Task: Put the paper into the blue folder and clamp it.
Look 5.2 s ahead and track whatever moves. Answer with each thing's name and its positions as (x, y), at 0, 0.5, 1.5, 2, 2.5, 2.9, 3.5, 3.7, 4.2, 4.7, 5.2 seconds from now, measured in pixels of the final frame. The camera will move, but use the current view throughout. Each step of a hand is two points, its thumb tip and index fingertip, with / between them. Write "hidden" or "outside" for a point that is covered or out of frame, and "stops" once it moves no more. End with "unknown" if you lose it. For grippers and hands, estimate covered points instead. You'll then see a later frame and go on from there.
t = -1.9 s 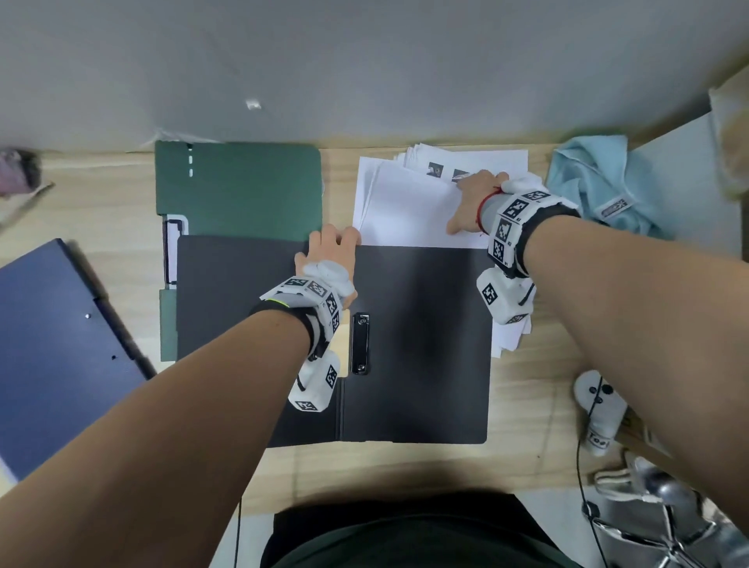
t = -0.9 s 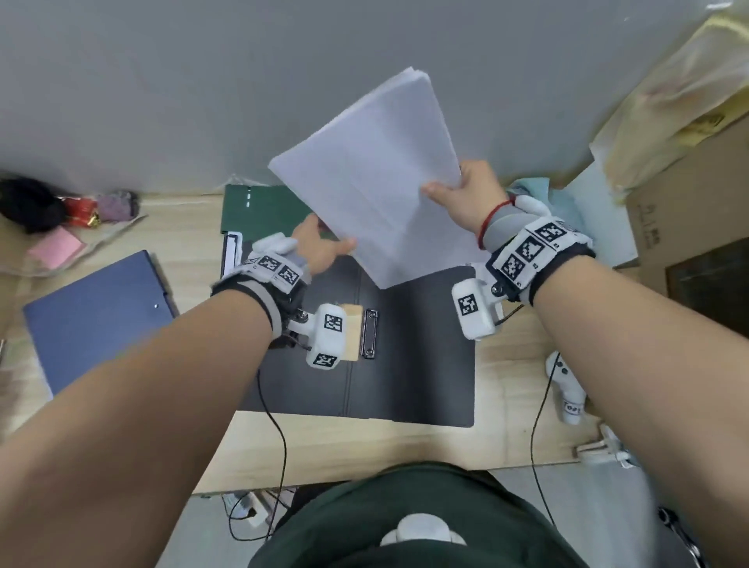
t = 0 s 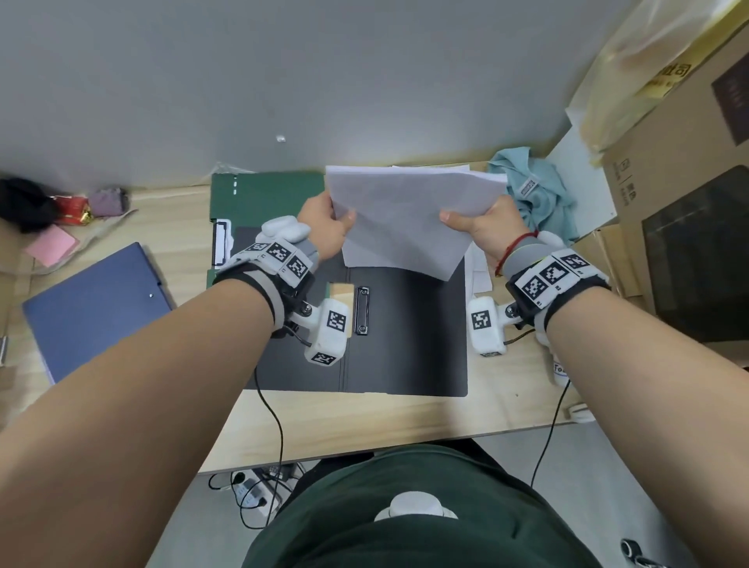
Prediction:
stack of blank white paper: (406, 219) (410, 235) (419, 310) (412, 304) (407, 298) (410, 299) (414, 295) (405, 299) stops
blue folder with black lining: (374, 322) (374, 322) (322, 298) (317, 294) (309, 285) (306, 282) (308, 281) (307, 281) (308, 280) (308, 284) (304, 285)
left hand: (351, 212)/(346, 204) (352, 217)/(341, 223) (365, 319)/(353, 314) (355, 315)/(346, 310) (352, 306)/(346, 306) (358, 305)/(349, 305) (356, 307)/(349, 305) (357, 308)/(352, 305) (359, 306)/(349, 308) (354, 307)/(348, 300) (359, 305)/(341, 301)
right hand: (440, 218)/(448, 198) (437, 235)/(441, 236) (443, 311)/(464, 313) (440, 305)/(464, 303) (434, 300)/(459, 301) (428, 302)/(447, 309) (430, 303)/(444, 309) (428, 303)/(445, 310) (427, 303)/(456, 300) (426, 302)/(454, 299) (440, 319)/(469, 317)

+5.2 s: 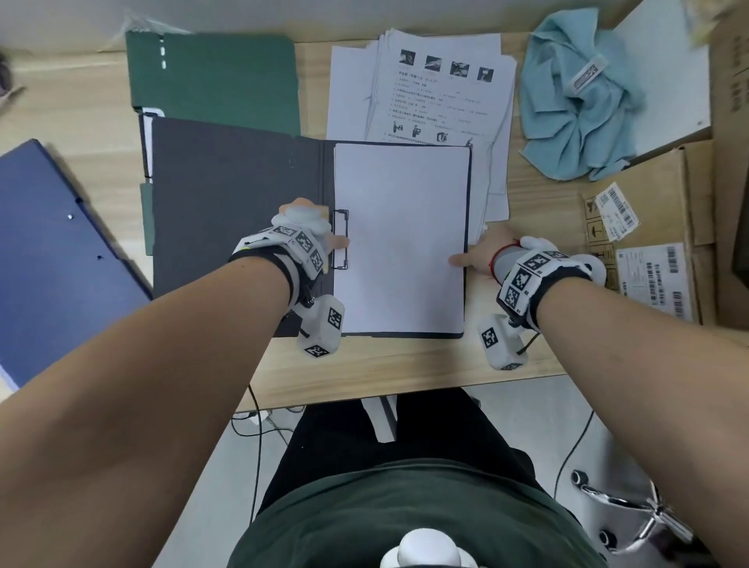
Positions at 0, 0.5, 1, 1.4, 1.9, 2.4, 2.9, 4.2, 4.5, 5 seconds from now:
stack of blank white paper: (400, 238) (380, 237) (380, 237) (380, 237) hidden hidden hidden hidden hidden hidden
blue folder with black lining: (275, 211) (262, 240) (251, 249) (370, 242) (407, 240) (412, 219) (245, 119) (175, 128) (137, 127) (137, 127)
dark blue clipboard folder: (56, 263) (56, 263) (56, 263) (56, 263) (56, 263) (56, 263) (56, 263) (56, 263) (56, 263) (79, 260)
left hand: (347, 238)/(322, 234) (221, 227)/(148, 204) (196, 112)/(165, 146) (389, 65)/(367, 123) (377, 230)/(343, 237) (380, 218)/(337, 235) (222, 150)/(215, 166) (173, 181)/(164, 174) (100, 189)/(84, 195) (38, 304)/outside
right hand: (445, 257)/(480, 255) (342, 230)/(352, 227) (311, 216)/(337, 206) (427, 73)/(403, 135) (449, 225)/(462, 230) (455, 176)/(450, 178) (326, 125)/(333, 129) (255, 151)/(292, 151) (163, 136)/(190, 125) (70, 265)/(105, 254)

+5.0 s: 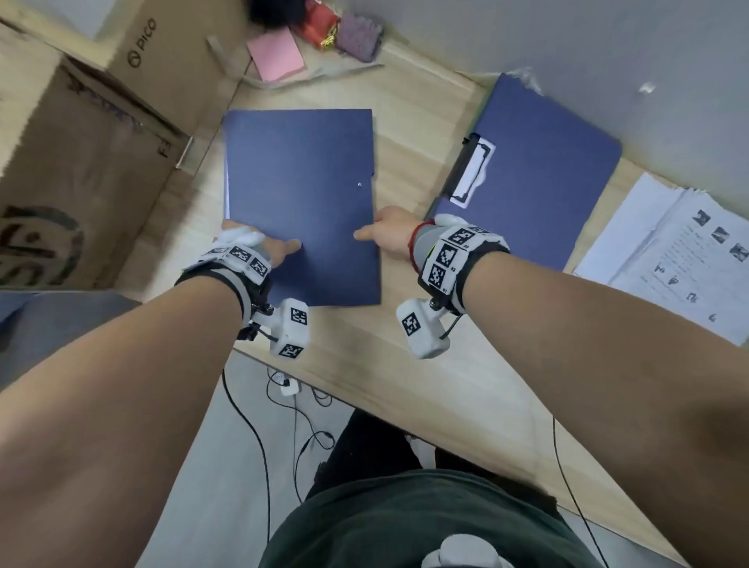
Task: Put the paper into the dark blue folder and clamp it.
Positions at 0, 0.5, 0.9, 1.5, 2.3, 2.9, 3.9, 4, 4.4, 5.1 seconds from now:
dark blue clipboard folder: (302, 205) (331, 188) (460, 153) (705, 230) (614, 323) (595, 344) (516, 324) (516, 324) (528, 362) (528, 362)
left hand: (298, 242)/(244, 235) (329, 206)/(261, 228) (454, 152)/(352, 163) outside/(707, 259) (626, 319)/(618, 312) (587, 335)/(596, 343) (505, 246)/(518, 192) (497, 251)/(483, 216) (625, 260)/(642, 254) (669, 284)/(635, 268)
right hand: (353, 232)/(368, 231) (380, 212)/(377, 219) (535, 195)/(519, 192) outside (692, 352)/(684, 346) (678, 382)/(677, 377) (608, 315)/(601, 315) (608, 328)/(603, 331) (712, 318)/(700, 322) (716, 317)/(723, 319)

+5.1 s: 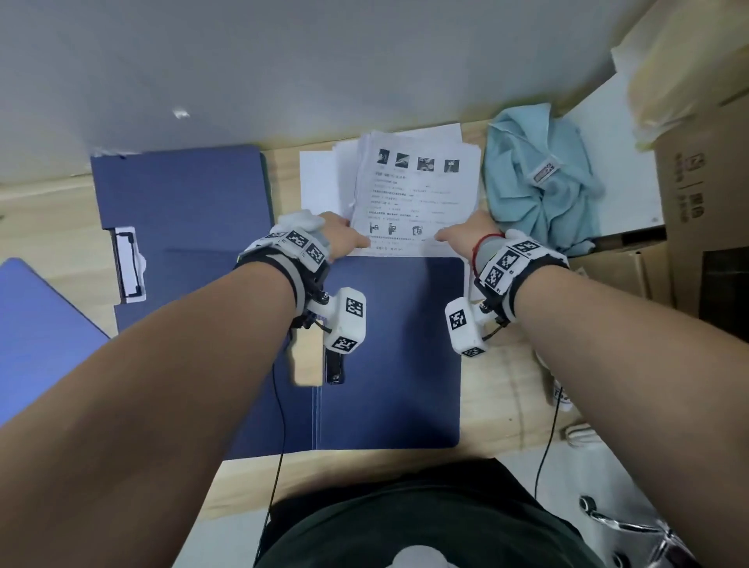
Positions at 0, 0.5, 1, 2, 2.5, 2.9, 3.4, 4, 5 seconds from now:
dark blue clipboard folder: (351, 357) (351, 357) (351, 357) (351, 357) (351, 357) (351, 357) (277, 327) (277, 324) (266, 316)
stack of printed worksheets: (415, 199) (422, 179) (405, 182) (424, 318) (405, 314) (399, 337) (416, 352) (413, 347) (393, 345)
left hand: (372, 239)/(352, 236) (352, 192)/(354, 176) (330, 187)/(328, 164) (358, 299)/(352, 274) (331, 279)/(326, 273) (353, 305)/(346, 296) (347, 365)/(320, 351) (340, 357)/(323, 362) (342, 361)/(335, 355)
right hand: (436, 235)/(455, 225) (446, 221)/(453, 196) (443, 210)/(442, 174) (458, 305)/(468, 287) (445, 302)/(446, 279) (417, 335)/(426, 311) (445, 354)/(467, 349) (438, 349)/(456, 347) (412, 349)/(440, 338)

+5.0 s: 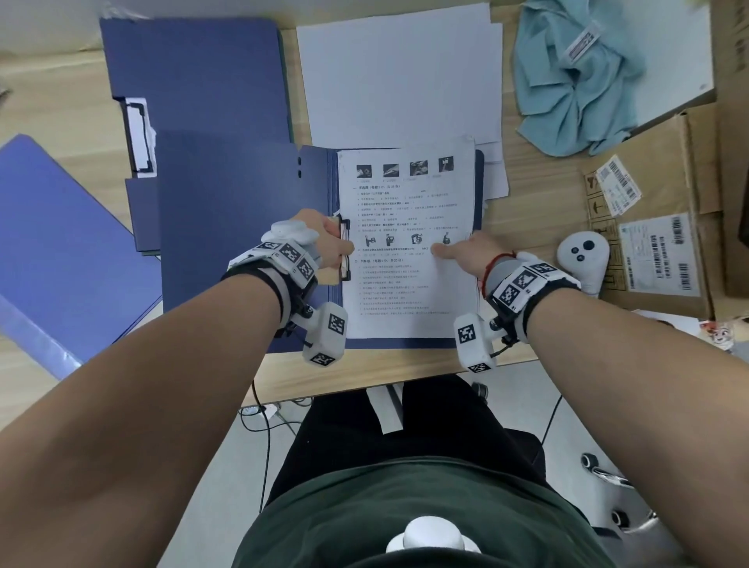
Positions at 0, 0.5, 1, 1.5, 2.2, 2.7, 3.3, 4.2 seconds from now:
dark blue clipboard folder: (279, 217) (281, 223) (284, 222) (282, 222) (293, 261) (278, 267) (416, 254) (420, 126)
left hand: (356, 251)/(349, 250) (355, 248)/(334, 244) (358, 250)/(333, 249) (366, 245)/(333, 252) (217, 215)/(136, 196) (199, 25)/(222, 141) (379, 227)/(341, 241) (336, 148)/(322, 119)
right hand: (429, 245)/(456, 244) (431, 246)/(459, 245) (441, 265)/(470, 270) (435, 270)/(479, 262) (348, 228)/(367, 227) (317, 182)/(335, 208) (470, 188)/(465, 215) (487, 120)/(491, 104)

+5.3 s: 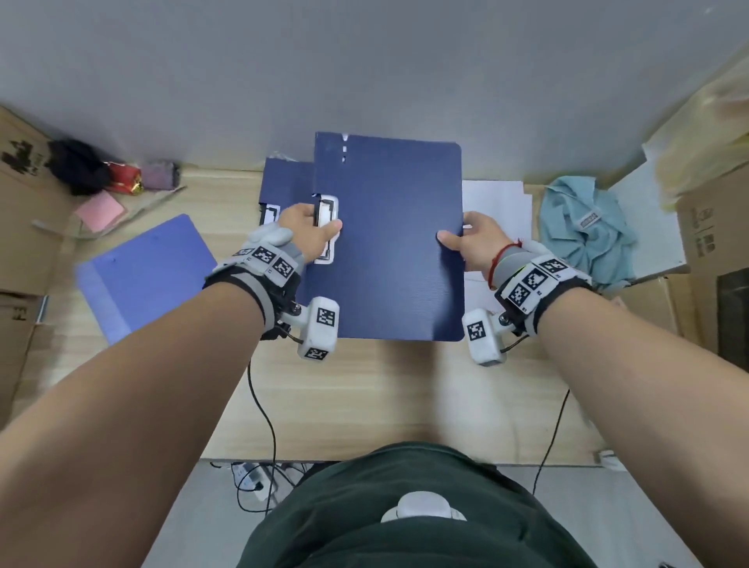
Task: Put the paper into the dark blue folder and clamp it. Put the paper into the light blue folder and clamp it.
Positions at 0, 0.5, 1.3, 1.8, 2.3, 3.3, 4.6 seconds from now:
dark blue clipboard folder: (387, 238) (307, 233) (308, 226) (304, 215) stops
light blue folder: (149, 276) (149, 276) (149, 276) (149, 276) (175, 298) (220, 220) (431, 319)
left hand: (339, 223)/(324, 216) (281, 245)/(264, 236) (285, 250)/(260, 215) (218, 241)/(183, 253) (157, 321)/(110, 333) (131, 222)/(132, 255) (432, 255)/(407, 261)
right hand: (438, 236)/(444, 228) (355, 243)/(365, 237) (353, 242)/(373, 234) (266, 217)/(275, 208) (188, 303)/(213, 296) (238, 236)/(261, 224) (478, 244)/(464, 284)

